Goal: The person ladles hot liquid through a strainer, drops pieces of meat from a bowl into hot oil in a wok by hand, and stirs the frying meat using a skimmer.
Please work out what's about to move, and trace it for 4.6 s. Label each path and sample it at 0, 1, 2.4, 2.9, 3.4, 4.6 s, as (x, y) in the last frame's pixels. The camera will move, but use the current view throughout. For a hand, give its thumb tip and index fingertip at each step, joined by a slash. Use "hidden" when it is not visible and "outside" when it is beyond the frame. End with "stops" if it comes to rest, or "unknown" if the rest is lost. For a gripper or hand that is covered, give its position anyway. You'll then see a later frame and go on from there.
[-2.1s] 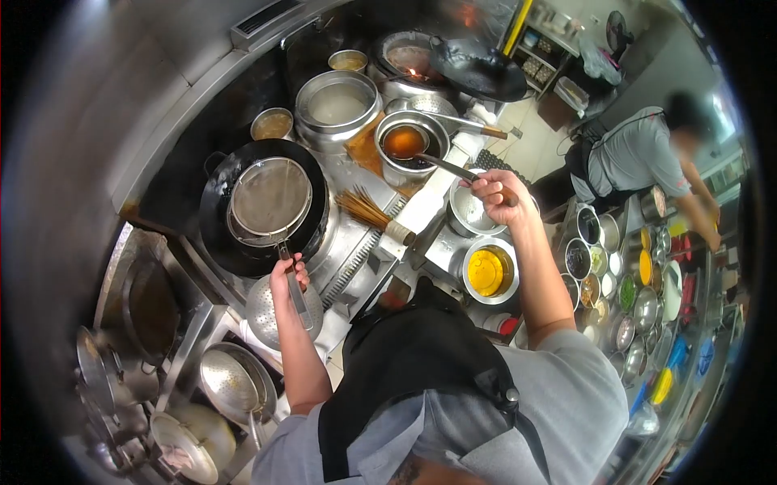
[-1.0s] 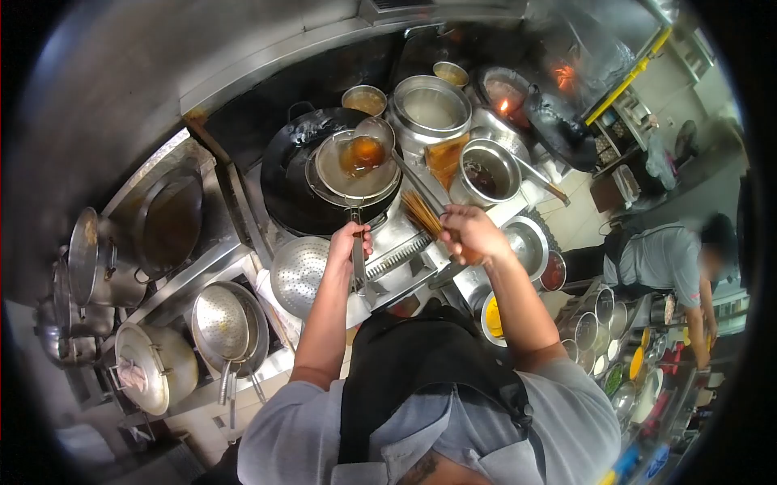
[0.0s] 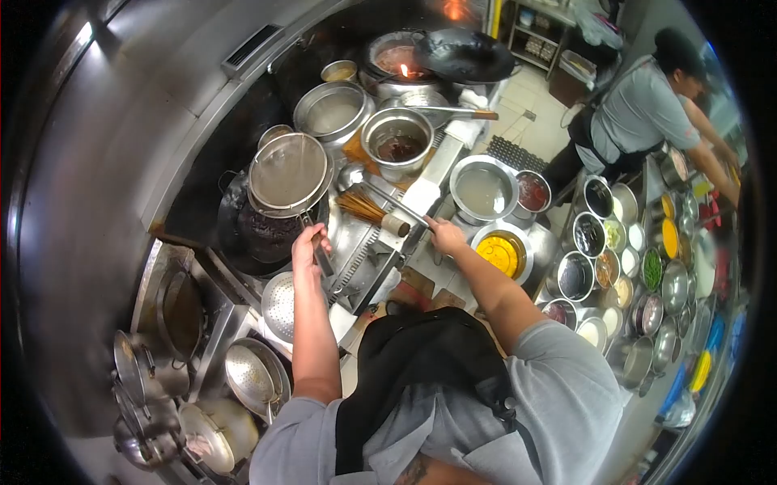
fine mesh strainer with handle: (289, 175) (398, 123) stops
left hand: (317, 220)/(320, 223) (409, 192)/(432, 193) (458, 348)/(452, 352) (454, 332)/(457, 338) (470, 318)/(465, 319) (512, 445)/(508, 438)
right hand: (433, 234)/(428, 215) (476, 341)/(478, 334) (551, 433)/(543, 439) (560, 429)/(545, 437) (562, 431)/(549, 436) (574, 426)/(553, 435)

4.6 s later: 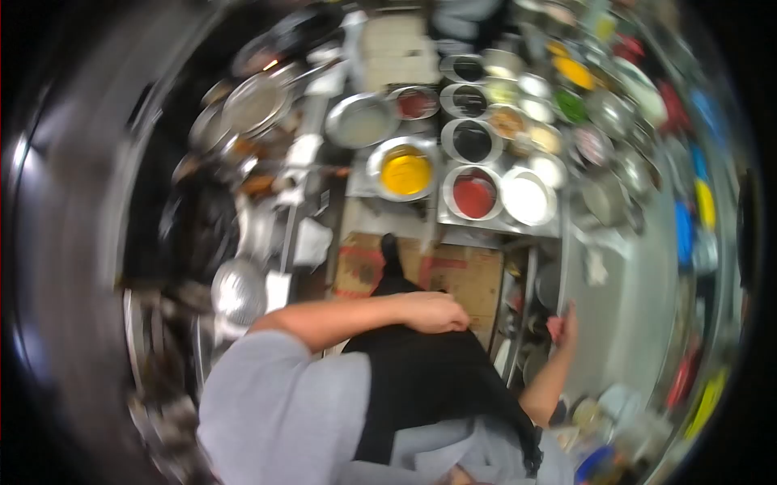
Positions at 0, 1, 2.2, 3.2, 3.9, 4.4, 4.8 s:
left hand: (462, 328)/(459, 324) (470, 323)/(459, 327) (430, 270)/(425, 288) (340, 255)/(351, 255) (357, 252)/(369, 256) (412, 272)/(423, 280) (443, 289)/(450, 297)
right hand: (575, 299)/(556, 318) (581, 303)/(554, 321) (552, 297)/(537, 314) (351, 223)/(374, 237) (380, 252)/(396, 256) (501, 293)/(503, 307) (562, 326)/(581, 334)

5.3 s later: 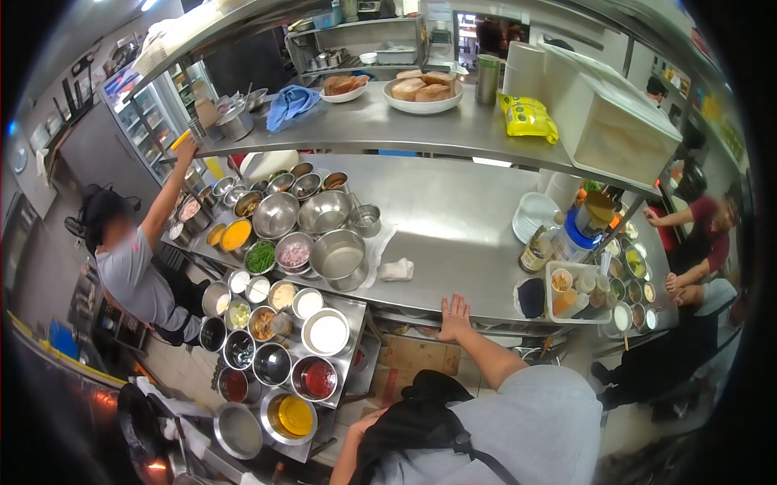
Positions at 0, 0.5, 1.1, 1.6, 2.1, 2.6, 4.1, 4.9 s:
left hand: (393, 414)/(403, 406) (379, 429)/(386, 416) (342, 480)/(348, 471) outside outside outside outside outside

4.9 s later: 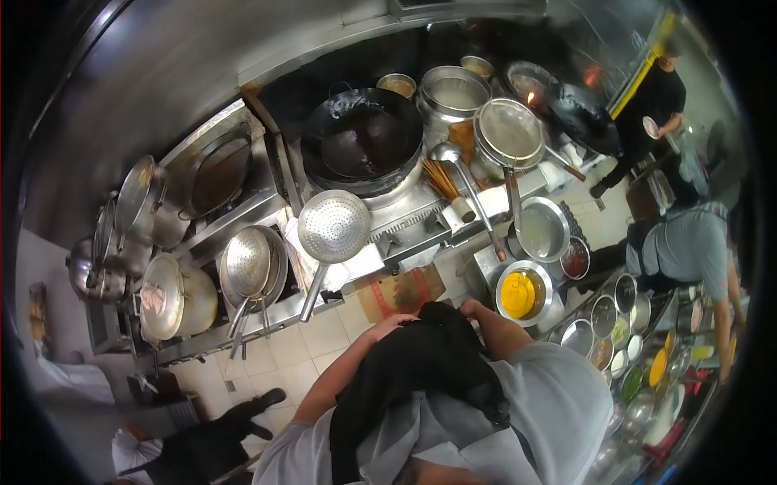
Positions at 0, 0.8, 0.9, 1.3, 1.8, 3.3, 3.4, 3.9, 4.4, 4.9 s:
left hand: (412, 327)/(422, 320) (433, 323)/(443, 314) (434, 321)/(444, 313) (447, 321)/(452, 312) (413, 177)/(404, 166) (408, 188)/(404, 188) (405, 188)/(401, 187) (402, 195)/(400, 189) (440, 254)/(442, 236) (402, 324)/(397, 325)
right hand: (455, 313)/(458, 316) (458, 319)/(458, 314) (459, 315)/(462, 314) (464, 302)/(465, 306) (459, 321)/(459, 321) (503, 468)/(487, 471) (504, 466)/(488, 471) (502, 466)/(487, 470) (503, 470)/(487, 472) outside

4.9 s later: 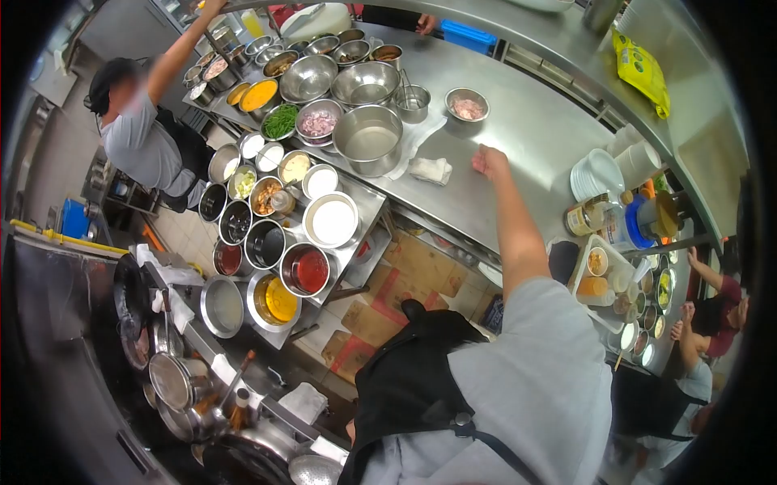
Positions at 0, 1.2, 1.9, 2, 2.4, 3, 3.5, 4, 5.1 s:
small steel bowl of raw meat: (466, 107) (288, 309) outside outside outside outside outside outside outside
left hand: (353, 402)/(358, 404) (286, 367)/(291, 357) outside outside outside outside outside outside outside
right hand: (480, 141)/(476, 147) (320, 282)/(322, 281) outside outside outside outside (231, 484)/(228, 482) outside outside

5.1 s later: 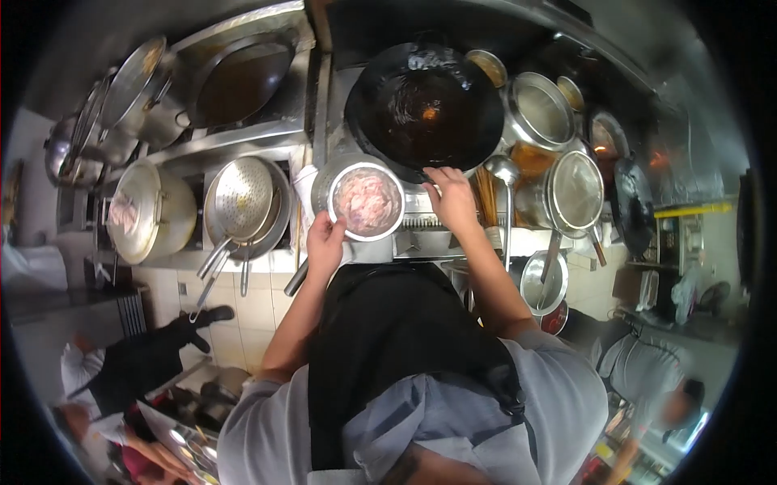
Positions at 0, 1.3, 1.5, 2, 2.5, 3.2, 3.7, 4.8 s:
small steel bowl of raw meat: (367, 201) (406, 195) (410, 191) (416, 177) (417, 175) (347, 188) (334, 200) (376, 200)
slice of meat: hidden hidden (428, 182) (445, 147) (448, 135) (455, 130) (447, 124) (447, 122)
left hand: (342, 216)/(341, 220) (384, 203)/(373, 209) (385, 200)/(375, 204) (391, 186)/(384, 193) (390, 185)/(387, 189) (324, 204)/(324, 207) (313, 218)/(314, 222) (355, 212)/(346, 221)
right hand: (429, 183)/(429, 167) (416, 197)/(427, 193) (432, 185)/(440, 177) (458, 145)/(461, 139) (463, 126)/(472, 127) (464, 109)/(476, 109) (458, 103)/(465, 100) (398, 200)/(399, 197)

